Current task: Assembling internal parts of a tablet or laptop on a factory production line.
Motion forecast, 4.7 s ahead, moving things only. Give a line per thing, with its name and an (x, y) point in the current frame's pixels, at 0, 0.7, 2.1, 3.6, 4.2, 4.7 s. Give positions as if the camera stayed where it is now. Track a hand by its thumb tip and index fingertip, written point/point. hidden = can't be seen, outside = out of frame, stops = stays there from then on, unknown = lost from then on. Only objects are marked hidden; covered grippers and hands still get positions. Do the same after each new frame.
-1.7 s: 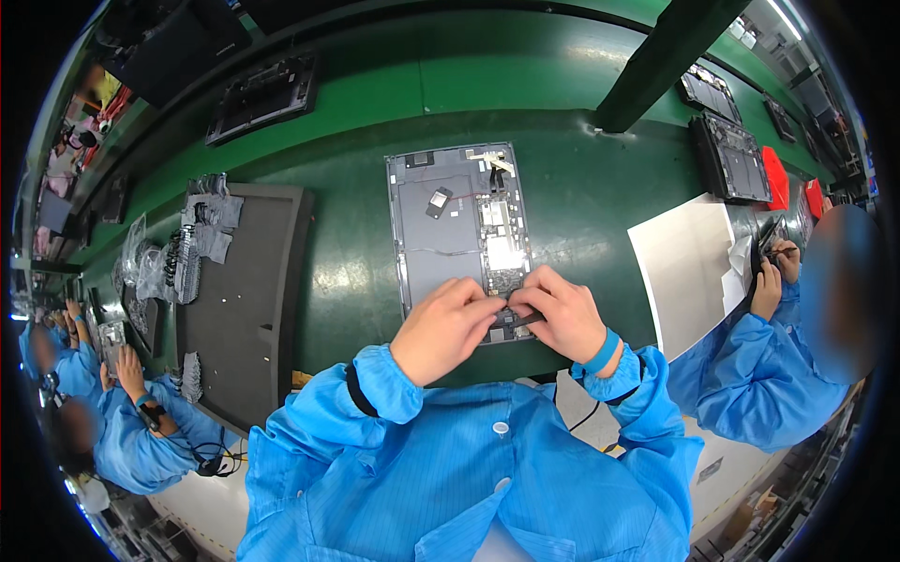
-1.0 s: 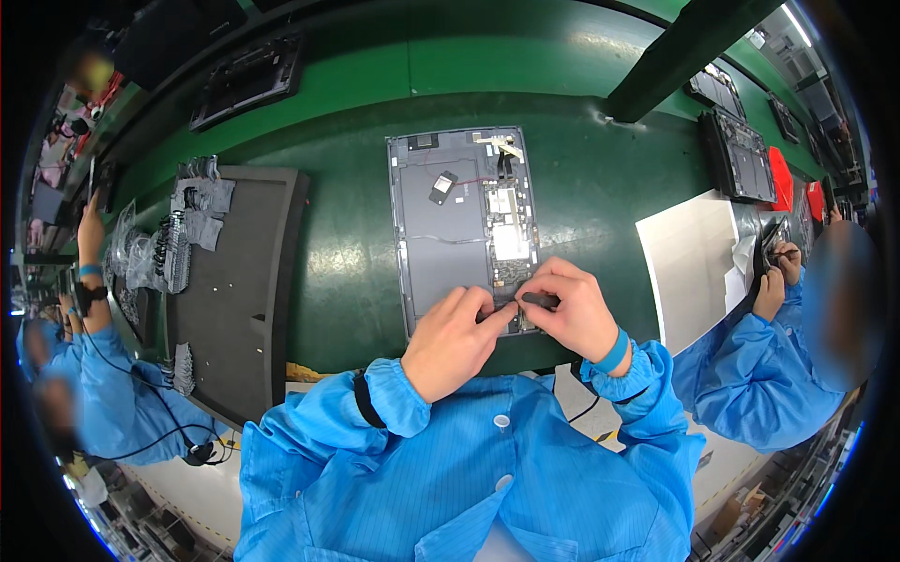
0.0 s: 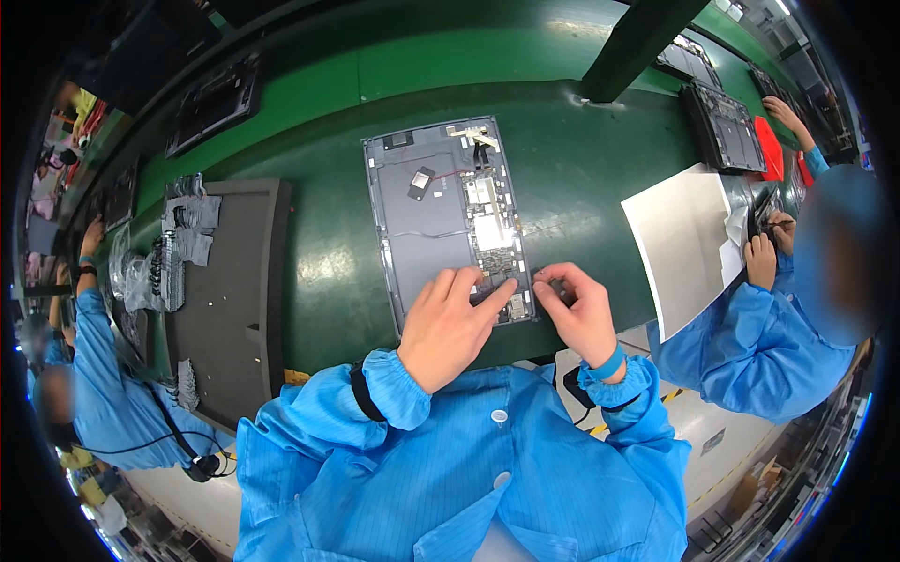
black tweezers: (558, 289) (548, 285) (574, 305) (544, 166) (537, 161) (556, 186)
small gray antenna piece with wire: hidden hidden hidden (218, 267) (209, 259) (473, 146)
left hand: (489, 316)/(511, 285) (480, 318)/(505, 286) (481, 326)/(487, 278) (211, 279)/(200, 277) (197, 267)/(193, 262) (470, 146)/(462, 135)
right hand: (542, 287)/(542, 277) (538, 287)/(546, 272) (556, 298)/(552, 294) (529, 170)/(533, 168) (516, 165)/(523, 160) (546, 188)/(546, 178)

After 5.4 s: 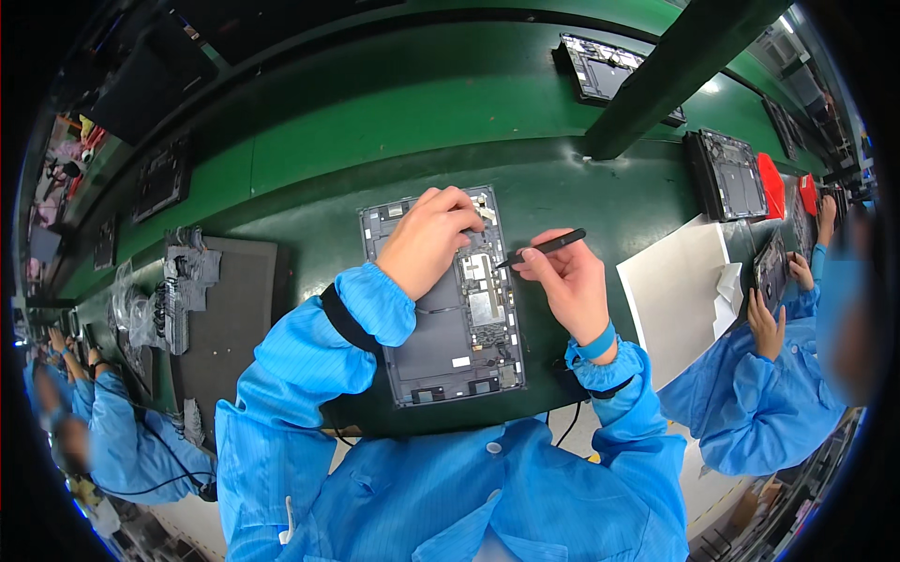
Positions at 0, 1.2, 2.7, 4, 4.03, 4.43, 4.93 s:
black tweezers: (543, 247) (545, 241) (548, 239) (568, 241) (571, 241) (523, 261) (513, 255)
left hand: (464, 241)/(477, 226) (485, 265)/(482, 258) (491, 261)/(491, 252) (479, 263)/(497, 244) stops
right hand: (530, 252)/(534, 241) (532, 241)/(535, 234) (533, 237)/(537, 230) (541, 236)/(547, 229) (544, 237)/(551, 228) (526, 271)/(522, 253) (519, 261)/(514, 251)

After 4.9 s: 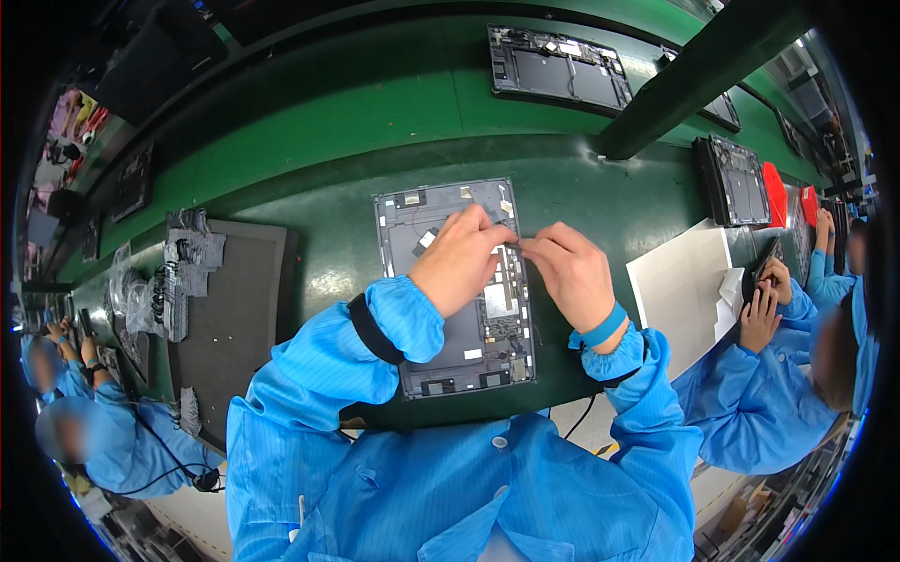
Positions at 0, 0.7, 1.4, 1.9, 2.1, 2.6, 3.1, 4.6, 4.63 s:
open gray tablet chassis: (454, 288) (456, 291) (234, 127) (211, 138) stops
open gray tablet chassis: (558, 67) (558, 67) (558, 67) (542, 57) (545, 55) (480, 159) (449, 295) (446, 275) (446, 275)
black tweezers: (527, 249) (533, 288) (526, 315) (532, 322) (539, 316) (609, 318) (514, 363) (505, 344) (505, 344)
left hand: (493, 259)/(510, 238) (386, 270)/(374, 254) (247, 152)/(238, 151) (454, 79)/(430, 77) (451, 66)/(432, 62) (362, 70)/(370, 76) (445, 243)/(437, 237) (454, 371)/(479, 354) (453, 372)/(479, 354)
right hand: (533, 255)/(528, 245) (514, 291)/(524, 266) (512, 312)/(514, 303) (517, 320)/(515, 310) (520, 315)/(518, 307) (587, 309)/(582, 305) (509, 364)/(500, 350) (496, 351)/(494, 338) (496, 352)/(494, 338)

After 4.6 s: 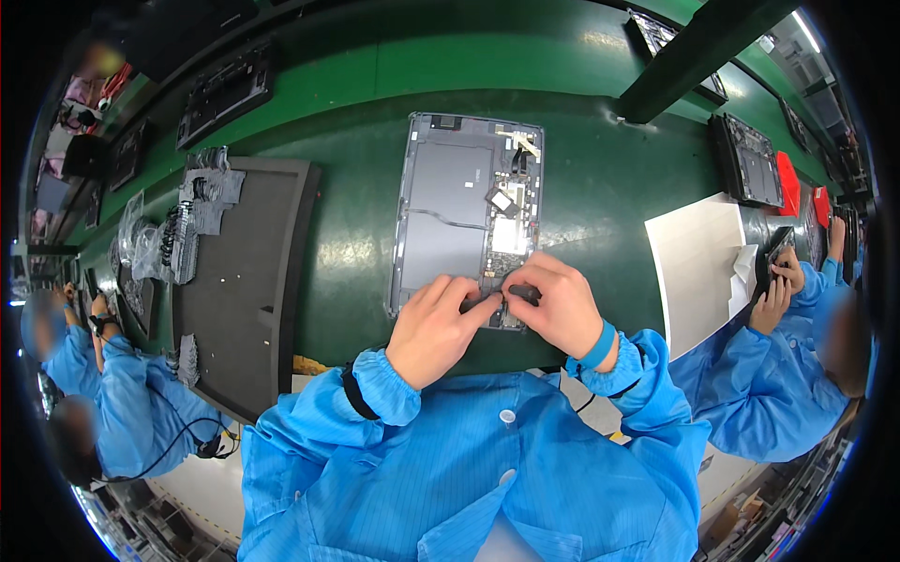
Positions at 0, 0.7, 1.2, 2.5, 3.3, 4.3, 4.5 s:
black tweezers: (523, 292) (549, 293) (539, 296) (553, 283) (552, 266) (586, 237) (581, 213)
left hand: (468, 318)/(497, 299) (469, 318)/(497, 295) (466, 320)/(497, 293) (481, 331)/(495, 293) (408, 274)/(393, 233) (206, 223)/(202, 224) (202, 227)/(198, 228)
right hand: (513, 299)/(512, 285) (533, 295)/(540, 272) (521, 296)/(521, 279) (539, 294)/(532, 281) (550, 270)/(539, 251) (565, 238)/(568, 217) (558, 209)/(559, 193)

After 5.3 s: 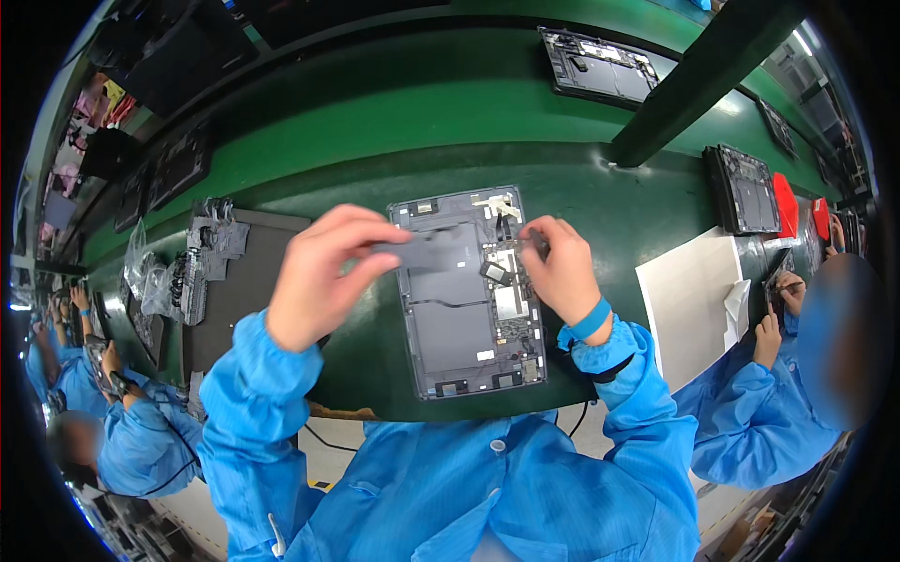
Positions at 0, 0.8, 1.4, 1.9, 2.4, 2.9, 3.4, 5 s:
black tweezers: (537, 243) (562, 252) (562, 252) (563, 254) (564, 251) (566, 250) (567, 250) (571, 238)
small gray antenna piece with wire: (411, 253) (501, 208) (498, 206) (491, 203) stops
left hand: (384, 262)/(400, 233) (497, 224)/(509, 211) (506, 223)/(512, 213) (506, 272)/(504, 266) (509, 272)/(505, 267) (510, 268)/(505, 264) (508, 270)/(509, 259) (501, 265)/(504, 256)
right hand: (527, 245)/(530, 232) (552, 251)/(549, 247) (550, 251)/(548, 248) (559, 247)/(555, 247) (556, 246)/(551, 246) (553, 248)/(552, 243) (553, 249)/(552, 244) (555, 236)/(558, 231)

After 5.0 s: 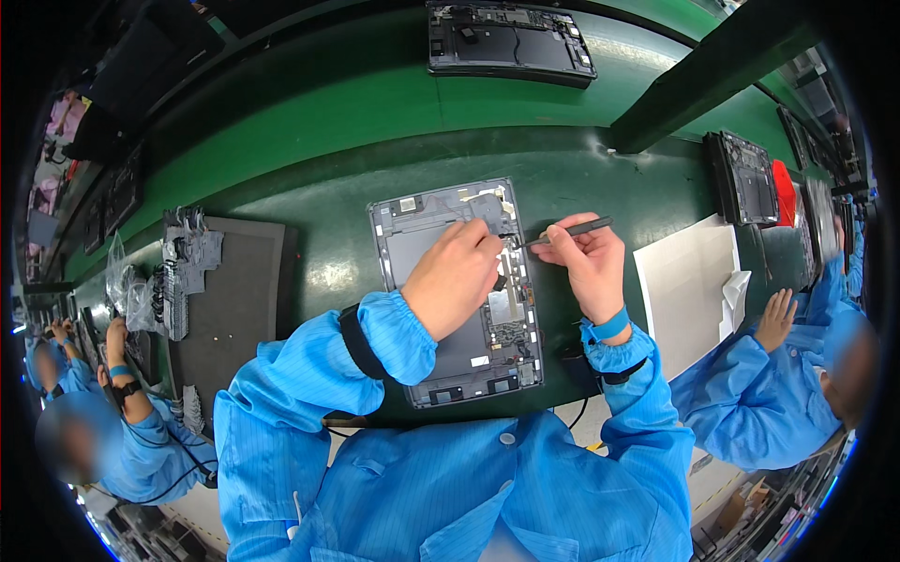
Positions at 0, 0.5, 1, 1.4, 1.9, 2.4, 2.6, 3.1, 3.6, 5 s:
black tweezers: (568, 232) (569, 229) (568, 230) (571, 231) (569, 232) (568, 231) (572, 232) (567, 235) (572, 238) (543, 291)
left hand: (494, 263)/(496, 253) (493, 262)/(495, 253) (492, 263)/(496, 253) (493, 264)/(497, 252) (493, 264)/(498, 252) (493, 267)/(516, 243) (489, 262)/(515, 242) (488, 261)/(514, 241) (489, 258)/(515, 240) (396, 299)/(386, 268)
right hand: (551, 229)/(553, 224) (550, 228)/(552, 223) (550, 229)/(553, 224) (550, 228)/(552, 224) (549, 231)/(552, 226) (548, 229)/(551, 224) (552, 229)/(557, 225) (547, 232)/(554, 228) (554, 232)/(560, 227) (520, 301)/(520, 289)

